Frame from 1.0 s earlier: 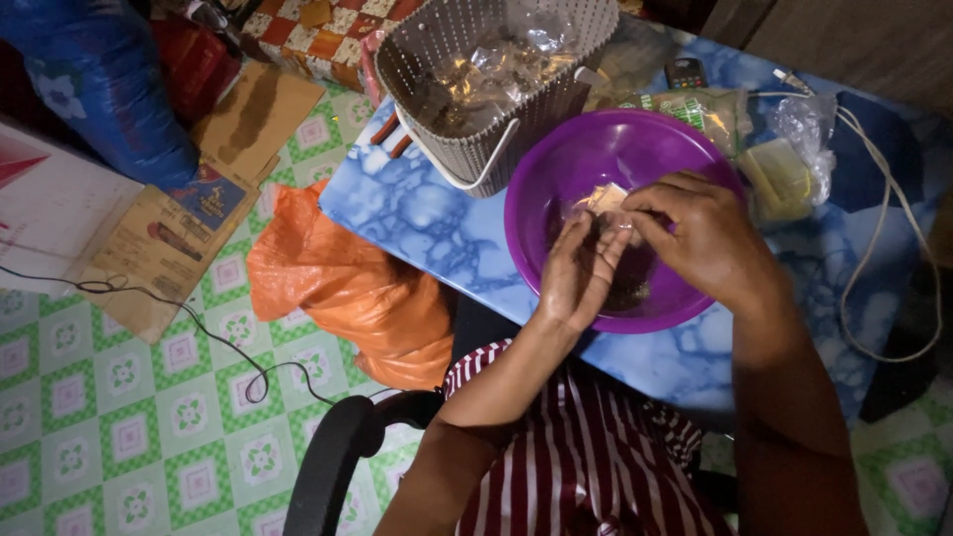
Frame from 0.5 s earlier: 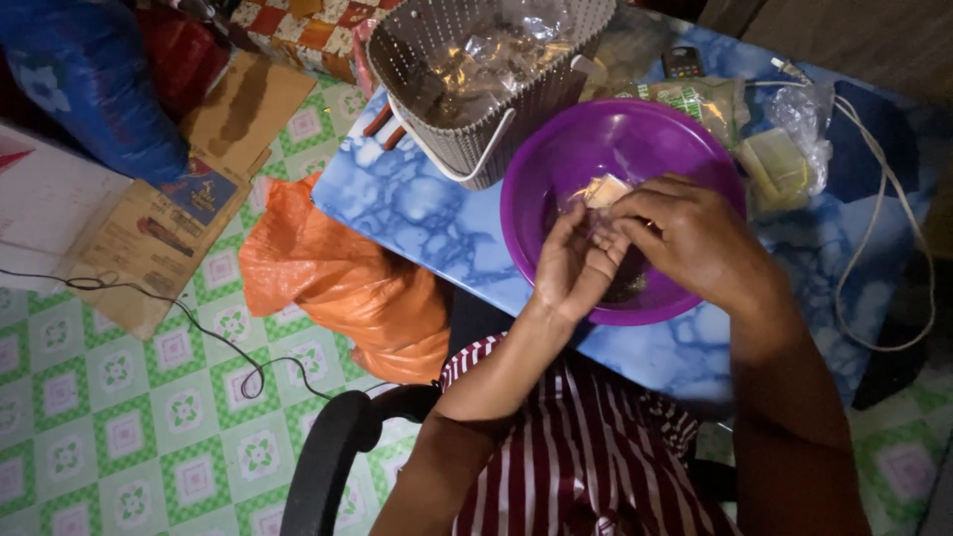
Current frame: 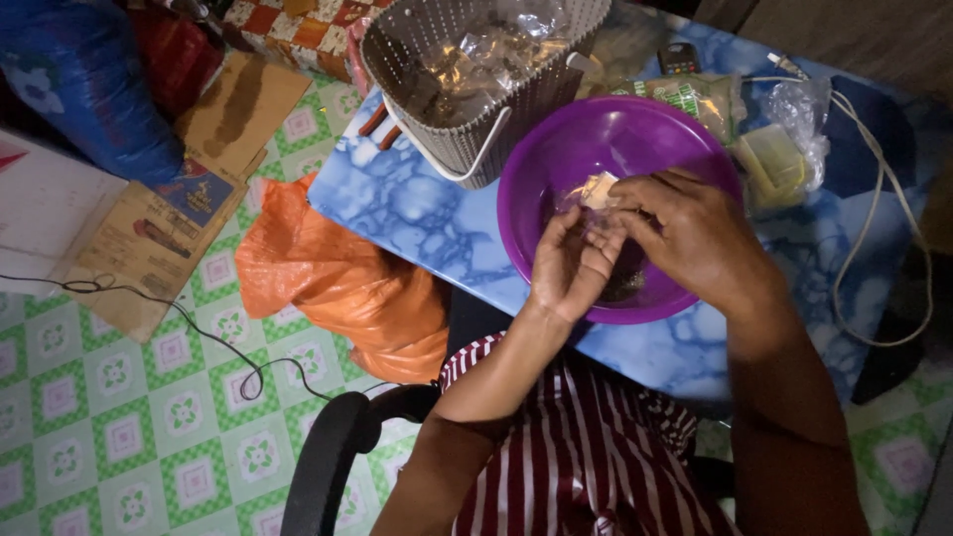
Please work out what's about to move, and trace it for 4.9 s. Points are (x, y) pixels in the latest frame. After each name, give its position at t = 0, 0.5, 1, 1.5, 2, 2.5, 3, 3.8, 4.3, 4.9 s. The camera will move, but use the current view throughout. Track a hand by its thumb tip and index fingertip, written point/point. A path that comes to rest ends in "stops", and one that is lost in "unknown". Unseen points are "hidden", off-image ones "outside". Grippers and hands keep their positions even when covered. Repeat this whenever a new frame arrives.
small clear plastic packet: (599, 220) (598, 221) (600, 221) (605, 215) (600, 221) (629, 218) (646, 231) (630, 222) (618, 213) (606, 207)
left hand: (579, 200)/(584, 214) (573, 201)/(581, 211) (576, 201)/(588, 210) (575, 199)/(583, 208) (575, 200)/(589, 206) (588, 207)/(619, 190) (632, 237)/(636, 235) (623, 237)/(624, 235) (607, 222)/(612, 221) (585, 204)/(586, 198)
right hand: (619, 216)/(609, 200) (620, 214)/(612, 202) (612, 209)/(610, 207) (624, 214)/(619, 192) (612, 221)/(609, 223) (639, 204)/(642, 195) (640, 217)/(637, 210) (633, 244)/(630, 188) (635, 207)/(625, 209) (619, 228)/(618, 201)

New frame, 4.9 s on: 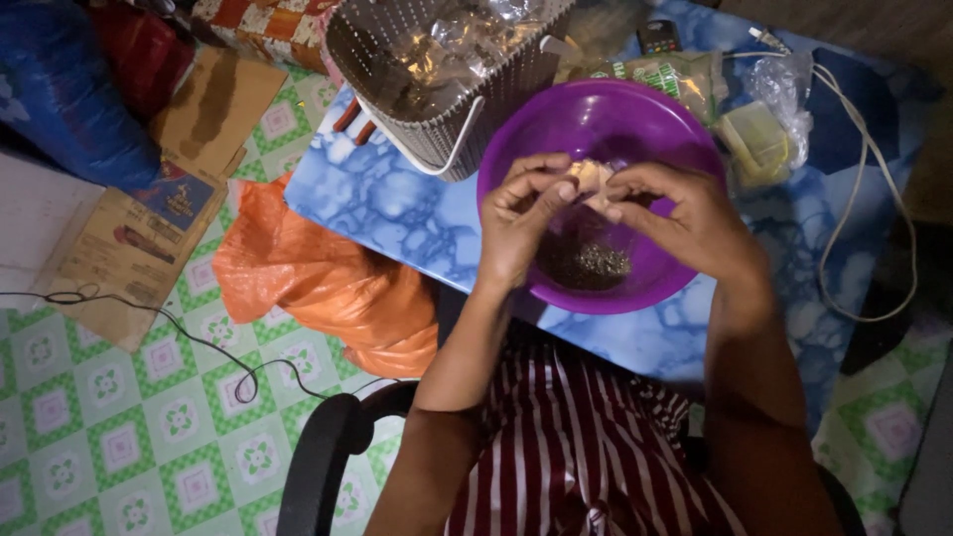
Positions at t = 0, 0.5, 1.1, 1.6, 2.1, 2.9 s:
left hand: (572, 188)/(573, 183) (563, 185)/(568, 181) (564, 182)/(573, 180) (570, 184)/(585, 161) (587, 196)/(582, 195) (584, 194)/(589, 195)
right hand: (607, 211)/(606, 184) (624, 211)/(619, 190) (618, 214)/(621, 219) (598, 197)/(599, 200) (605, 192)/(601, 194) (608, 204)/(604, 202)

